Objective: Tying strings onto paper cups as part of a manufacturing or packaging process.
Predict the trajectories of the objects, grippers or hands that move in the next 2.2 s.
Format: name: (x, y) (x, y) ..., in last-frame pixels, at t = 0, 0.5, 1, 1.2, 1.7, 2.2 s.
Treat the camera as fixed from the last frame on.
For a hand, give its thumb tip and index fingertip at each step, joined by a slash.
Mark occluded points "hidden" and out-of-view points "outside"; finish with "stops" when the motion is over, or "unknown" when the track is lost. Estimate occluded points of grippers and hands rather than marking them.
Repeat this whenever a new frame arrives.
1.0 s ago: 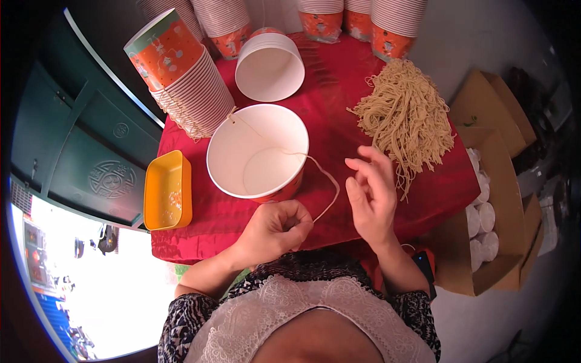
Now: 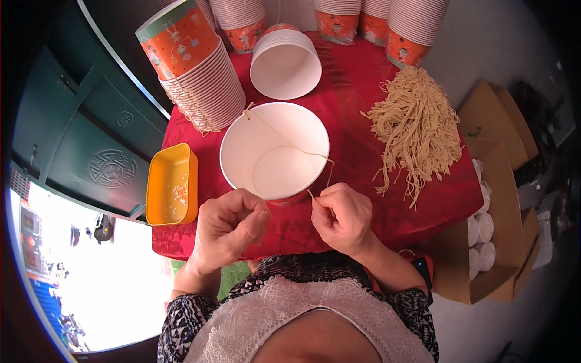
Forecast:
left hand: (263, 215)/(265, 219) (261, 205)/(263, 209) (292, 185)/(306, 173) (298, 190)/(294, 188) (303, 181)/(291, 190) (306, 184)/(303, 185)
right hand: (317, 200)/(323, 204) (315, 194)/(320, 199) (310, 189)/(315, 191) (309, 192)/(316, 191) (308, 194)/(310, 190) (339, 182)/(336, 170)

